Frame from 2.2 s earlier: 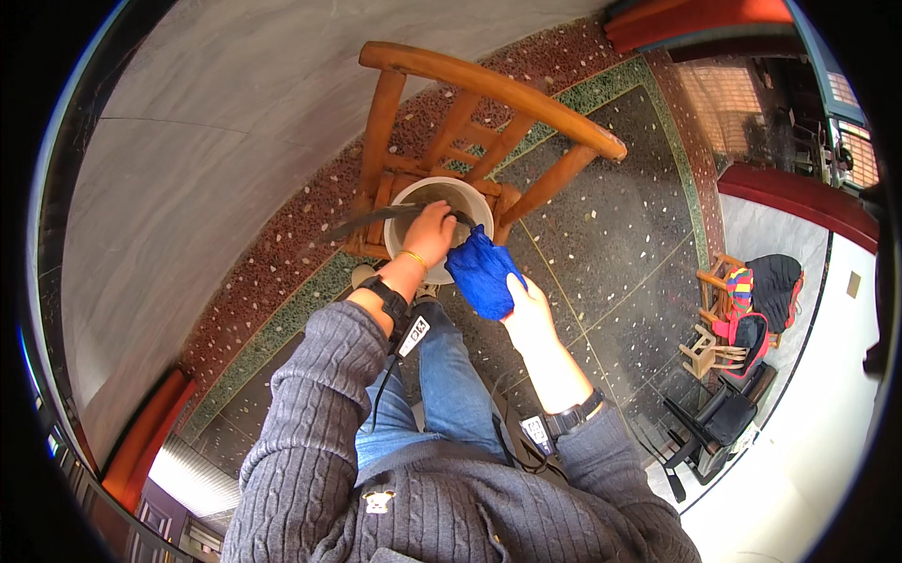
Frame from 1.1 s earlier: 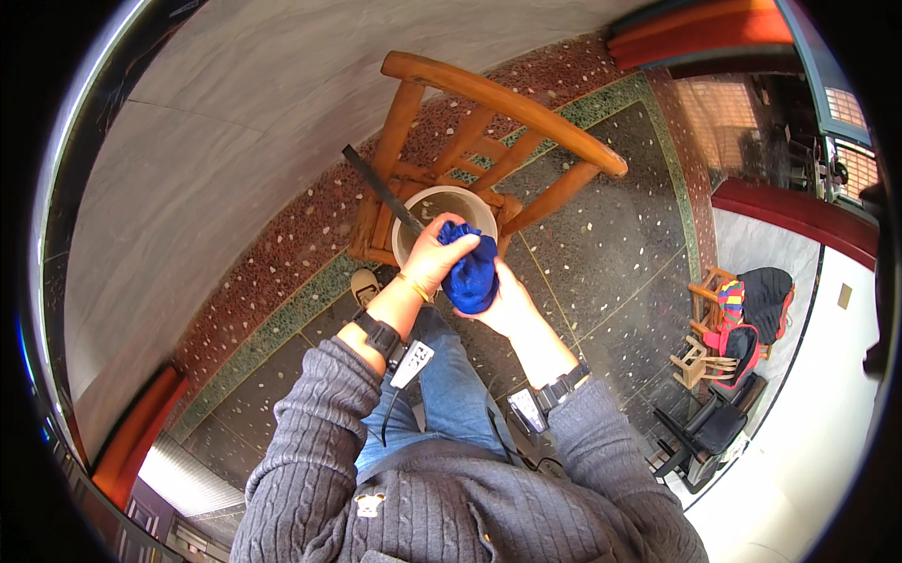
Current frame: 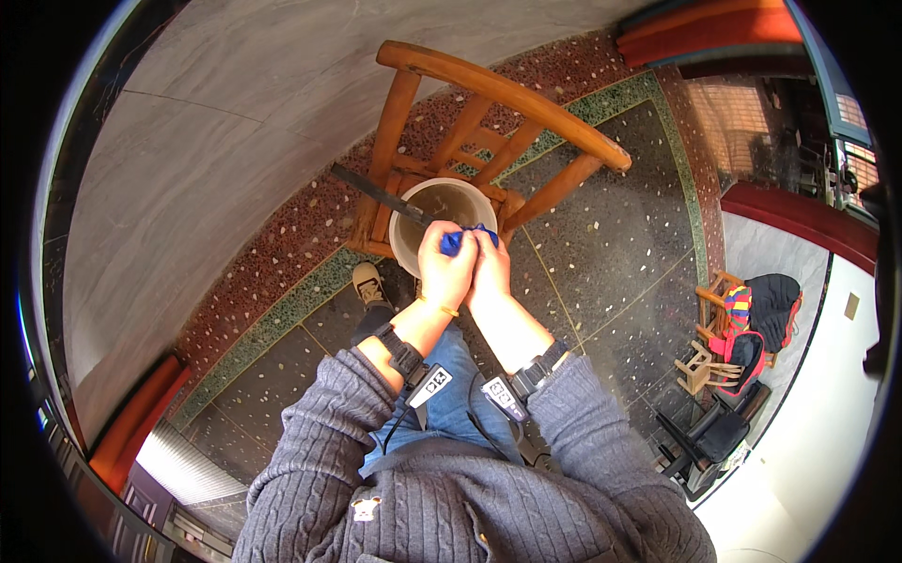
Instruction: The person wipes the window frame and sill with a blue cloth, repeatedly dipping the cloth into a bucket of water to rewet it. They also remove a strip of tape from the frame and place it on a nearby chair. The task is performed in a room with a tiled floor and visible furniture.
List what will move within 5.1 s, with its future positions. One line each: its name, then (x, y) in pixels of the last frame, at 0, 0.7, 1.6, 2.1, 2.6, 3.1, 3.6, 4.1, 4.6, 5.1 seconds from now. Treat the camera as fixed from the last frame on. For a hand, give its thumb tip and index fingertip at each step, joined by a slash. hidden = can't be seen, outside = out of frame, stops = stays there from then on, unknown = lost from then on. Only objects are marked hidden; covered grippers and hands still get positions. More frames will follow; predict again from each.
blue cloth: (462, 241) (446, 248) (487, 255) (472, 245) (463, 272) (302, 408) (221, 459) (170, 463) (117, 473) (91, 455)
left hand: (469, 233)/(460, 234) (426, 220)/(438, 223) (484, 267)/(490, 273) (455, 197)/(478, 215) (398, 216)/(457, 223) (299, 416)/(282, 372) (223, 475)/(207, 464) (170, 489)/(170, 483) (135, 498)/(130, 494) (96, 467)/(93, 464)
right hand: (475, 230)/(471, 228) (449, 233)/(457, 222) (441, 313)/(435, 306) (477, 273)/(491, 223) (508, 251)/(500, 233) (356, 341)/(327, 288) (200, 441)/(204, 438) (129, 415)/(134, 407) (88, 438)/(93, 438) (64, 420)/(68, 422)

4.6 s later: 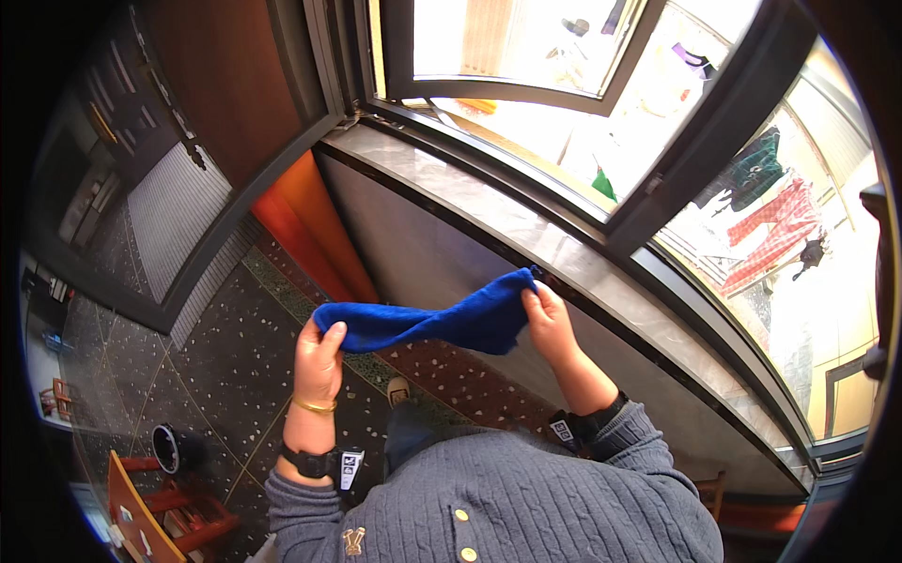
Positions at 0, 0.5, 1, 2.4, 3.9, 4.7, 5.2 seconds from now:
blue cloth: (434, 324) (422, 228) (405, 171) (501, 221) (423, 169) (429, 171) (444, 166)
left hand: (341, 325)/(342, 310) (349, 192)/(354, 186) (405, 154)/(401, 146) (483, 210)/(489, 194) (414, 171)/(403, 154) (384, 172)/(383, 158) (390, 150)/(382, 135)
right hand: (520, 291)/(512, 299) (526, 217)/(501, 211) (421, 155)/(428, 123) (535, 232)/(531, 206) (427, 174)/(427, 151) (449, 174)/(449, 152) (393, 164)/(406, 137)

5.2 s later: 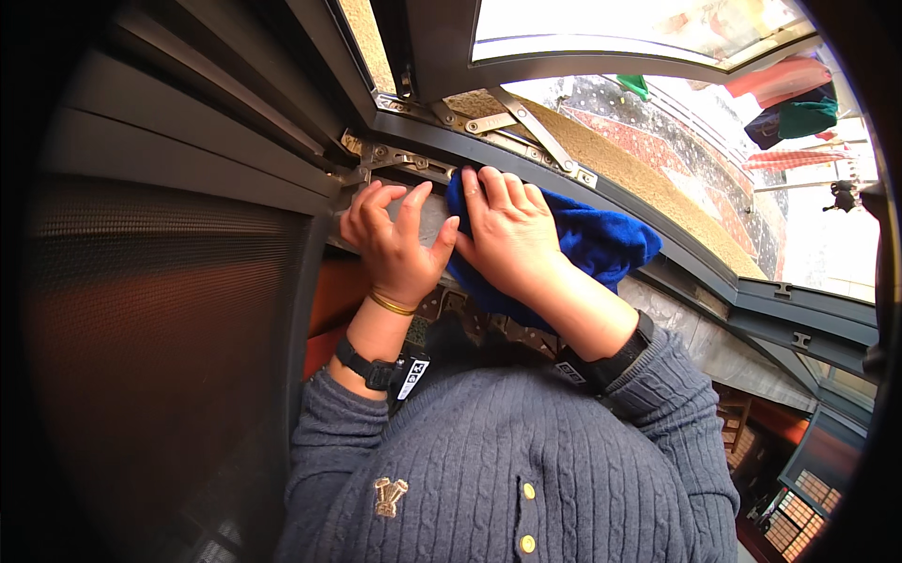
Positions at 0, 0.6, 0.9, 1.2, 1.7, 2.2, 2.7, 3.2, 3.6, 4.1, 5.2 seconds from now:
blue cloth: (564, 246) (568, 251) (566, 251) (548, 241) (620, 308) (671, 340) (676, 340) (674, 343) (671, 343) (668, 344) (711, 376)
left hand: (456, 217)/(428, 187) (450, 216)/(429, 187) (447, 215)/(425, 187) (438, 213)/(419, 188) (416, 210)/(407, 185) (415, 207)/(407, 182) (422, 209)/(412, 185) (421, 207)/(411, 186) (419, 208)/(410, 187) (419, 206)/(409, 188) (623, 365)/(649, 332)
right hand: (464, 233)/(471, 175) (486, 231)/(486, 185) (503, 213)/(487, 186) (469, 217)/(462, 180) (637, 290)/(636, 263) (706, 328)/(715, 310) (707, 330)/(716, 315) (705, 330)/(716, 310) (708, 324)/(716, 314) (700, 330)/(712, 308) (734, 390)/(753, 360)

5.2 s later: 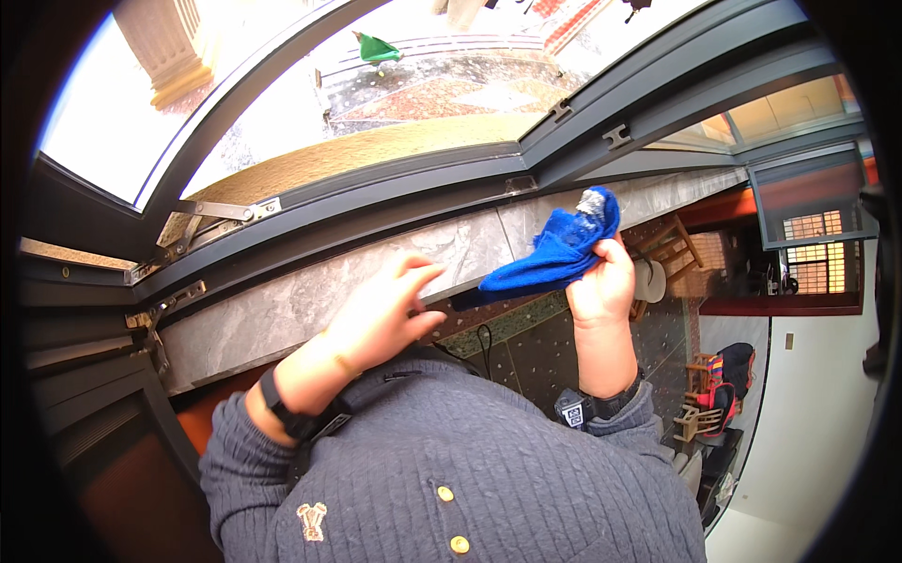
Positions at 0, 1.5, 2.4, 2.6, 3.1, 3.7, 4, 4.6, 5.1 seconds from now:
blue cloth: (557, 251) (554, 241) (556, 237) (554, 238) stops
left hand: (437, 320)/(439, 271) (510, 213)/(521, 192) (510, 212)/(526, 182) (505, 212)/(521, 191) (509, 209)/(527, 184) (499, 219)/(511, 206) (498, 225)/(513, 202) (503, 223)/(511, 202) (512, 209)/(523, 195)
right hand: (595, 243)/(594, 200) (636, 280)/(645, 249) (624, 285)/(634, 253) (621, 283)/(630, 252) (616, 280)/(624, 248) (607, 276)/(614, 245) (609, 279)/(617, 250) (607, 282)/(613, 251) (604, 281)/(610, 249)

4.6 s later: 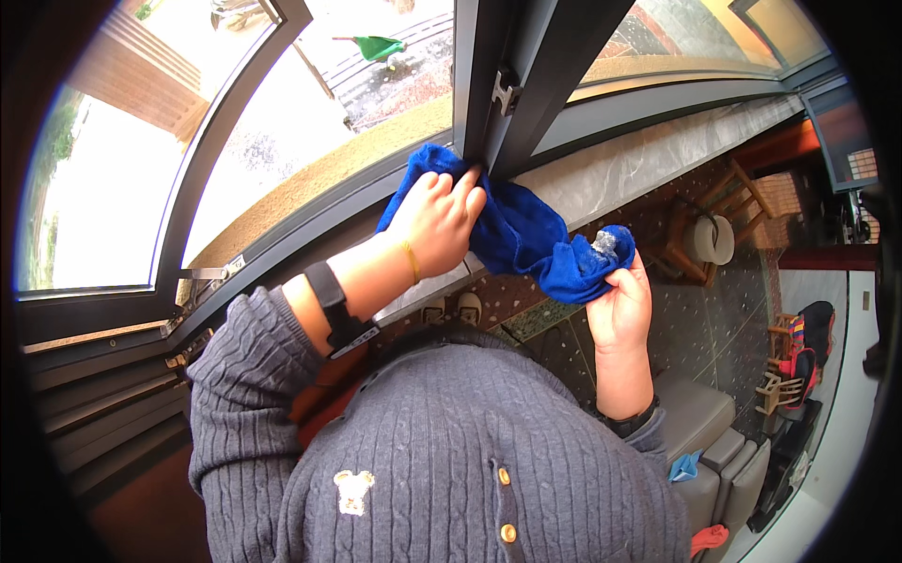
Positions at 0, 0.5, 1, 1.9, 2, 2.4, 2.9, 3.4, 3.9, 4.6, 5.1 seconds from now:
blue cloth: (516, 231) (520, 232) (517, 230) (517, 229) (517, 228) (507, 226) (511, 228) (508, 230) (481, 233) (372, 267) (241, 274)
left hand: (463, 224)/(470, 198) (471, 206)/(481, 187) (471, 226)/(477, 193) (459, 233)/(477, 190) (466, 229)/(481, 191) (442, 240)/(451, 210) (459, 232)/(462, 199) (448, 211)/(457, 192) (340, 282)/(334, 267) (234, 364)/(222, 356) (237, 361)/(205, 349)
right hand: (608, 275)/(613, 234) (602, 275)/(605, 234) (602, 275)/(605, 233) (594, 270)/(594, 228) (593, 268)/(592, 228) (600, 272)/(602, 231) (594, 273)/(596, 230) (596, 273)/(597, 231) (596, 247)/(609, 203) (399, 267)/(377, 258) (229, 325)/(212, 316)

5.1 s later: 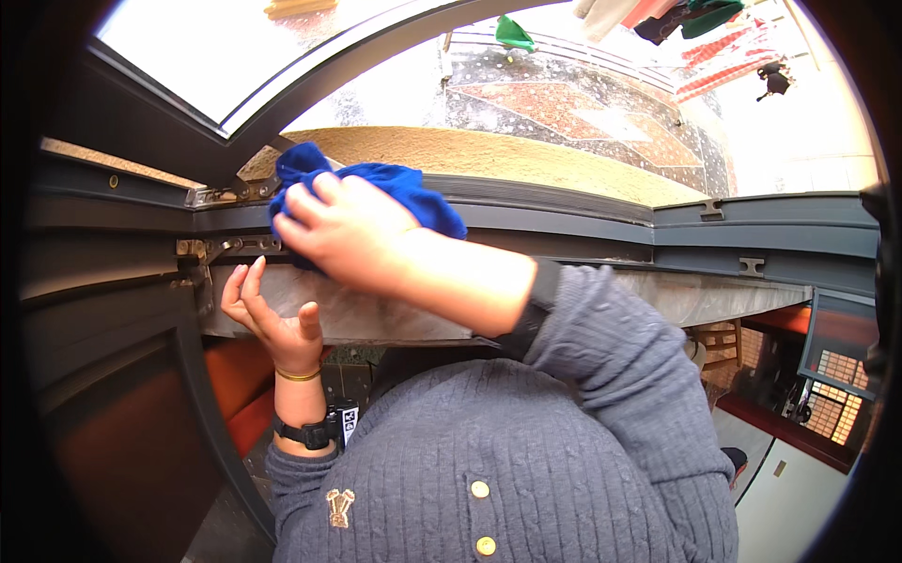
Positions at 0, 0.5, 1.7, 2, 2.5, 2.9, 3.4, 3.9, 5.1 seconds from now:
blue cloth: (369, 194) (524, 224) (565, 278) (563, 276) (565, 277) (564, 274) (563, 274) (563, 273) (577, 280)
left hand: (319, 305)/(256, 259) (328, 318)/(276, 279) (372, 215)/(380, 199) (379, 213)/(373, 199) (429, 184)/(411, 167) (391, 224)/(371, 188) (390, 213)/(369, 197) (373, 215)/(367, 200) (376, 221)/(399, 182)
right hand: (315, 246)/(292, 221) (532, 245)/(507, 214) (564, 316)/(559, 291) (563, 312)/(557, 291) (569, 310)/(561, 293) (569, 310)/(561, 292) (570, 308)/(560, 290) (569, 309)/(559, 292) (423, 177)/(403, 175)

